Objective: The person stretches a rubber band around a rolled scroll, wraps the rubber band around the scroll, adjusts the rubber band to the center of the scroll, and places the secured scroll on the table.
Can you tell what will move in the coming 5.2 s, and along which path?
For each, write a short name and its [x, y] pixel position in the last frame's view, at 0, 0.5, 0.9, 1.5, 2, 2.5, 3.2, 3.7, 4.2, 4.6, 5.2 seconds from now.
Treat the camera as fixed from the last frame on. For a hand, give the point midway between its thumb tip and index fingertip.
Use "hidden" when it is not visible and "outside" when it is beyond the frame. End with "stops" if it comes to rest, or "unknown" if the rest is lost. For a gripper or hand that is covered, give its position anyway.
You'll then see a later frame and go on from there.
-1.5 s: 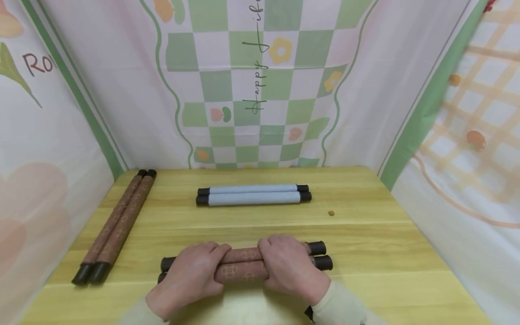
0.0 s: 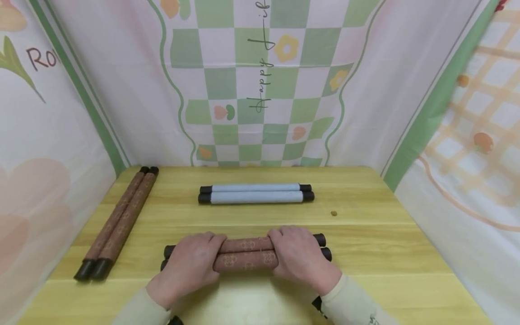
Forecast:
brown patterned scroll: [246, 254] [248, 256] [250, 259] [251, 261] [252, 260] [247, 254] [248, 261] [246, 255] [215, 219] [179, 203] [153, 213]
left hand: [233, 255] [235, 257] [237, 261] [239, 264] [238, 262] [235, 255] [238, 265] [236, 262] [208, 235] [178, 222] [160, 221]
right hand: [284, 254] [281, 260] [273, 263] [265, 266] [259, 265] [271, 258] [274, 259] [272, 248] [274, 226] [274, 229] [274, 235]

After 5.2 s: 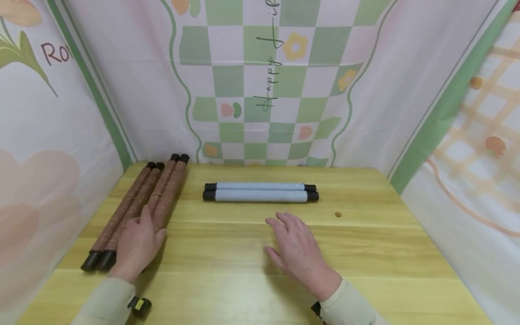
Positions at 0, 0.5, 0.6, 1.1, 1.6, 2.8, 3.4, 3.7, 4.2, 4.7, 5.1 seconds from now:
yellow rubber band: [338, 215] [338, 215] [338, 215] [338, 215] [338, 215] hidden hidden hidden [274, 231] [254, 235] [253, 237]
left hand: [165, 217] [164, 219] [164, 219] [161, 222] [161, 223] [218, 229] [237, 233] [247, 237] [260, 234] [262, 228] [264, 232]
right hand: [278, 234] [279, 236] [279, 237] [282, 240] [296, 232] [341, 210] [347, 222] [335, 220] [285, 231] [266, 240] [262, 239]

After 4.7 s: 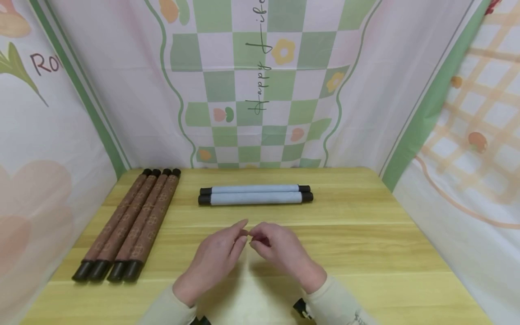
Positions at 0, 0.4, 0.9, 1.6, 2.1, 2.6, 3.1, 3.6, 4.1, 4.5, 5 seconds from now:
left hand: [257, 229] [259, 233] [260, 236] [259, 240] [260, 241] [257, 238] [257, 237] [260, 238] [257, 238] stops

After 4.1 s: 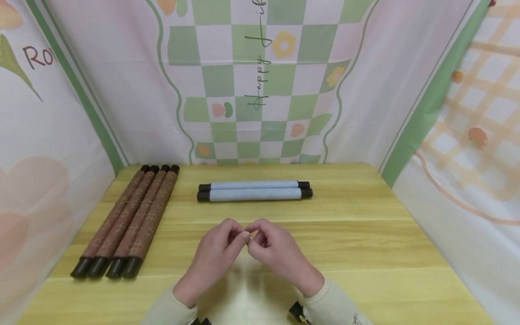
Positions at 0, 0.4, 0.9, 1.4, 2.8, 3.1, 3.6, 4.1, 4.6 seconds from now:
yellow rubber band: [250, 237] [248, 234] [246, 237] [245, 235] [250, 230] [244, 225] [245, 232] [247, 230] [253, 248]
left hand: [257, 235] [256, 235] [255, 234] [251, 232] [255, 231] [245, 221] [250, 223] [253, 228] [244, 218]
right hand: [259, 239] [263, 235] [260, 235] [260, 236] [266, 223] [265, 225] [258, 230] [262, 230] [260, 233]

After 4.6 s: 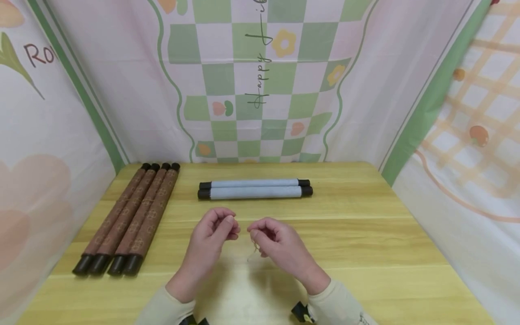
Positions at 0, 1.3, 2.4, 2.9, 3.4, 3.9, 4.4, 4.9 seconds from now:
yellow rubber band: [253, 246] [255, 239] [254, 238] [250, 251] [248, 256] [248, 259] stops
left hand: [245, 216] [265, 237] [263, 236] [255, 210] [255, 195] [258, 188] [258, 187] [255, 189]
right hand: [261, 232] [263, 233] [258, 239] [255, 252] [252, 259] [251, 262] stops

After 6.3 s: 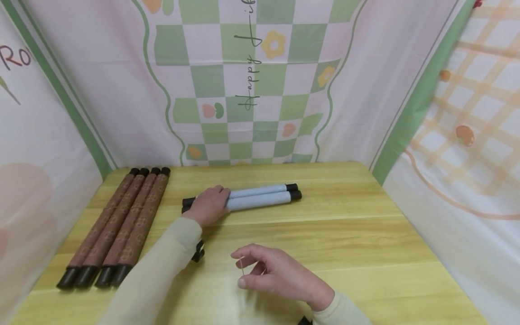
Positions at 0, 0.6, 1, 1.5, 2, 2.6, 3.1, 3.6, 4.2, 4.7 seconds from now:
light blue scroll: [242, 199] [240, 203] [239, 204] [239, 205] [239, 205] [237, 207] [235, 206] [231, 210] [226, 214] [219, 219]
yellow rubber band: [242, 267] [242, 269] [242, 269] [240, 269] [241, 270] [242, 270] [242, 269] [242, 270] [246, 259] [269, 234]
left hand: [241, 200] [238, 205] [239, 207] [246, 210] [256, 206] [255, 205] [252, 204] [249, 207] [248, 214] [241, 217]
right hand: [246, 270] [246, 271] [246, 271] [244, 272] [245, 272] [246, 272] [246, 272] [246, 271] [250, 259] [272, 233]

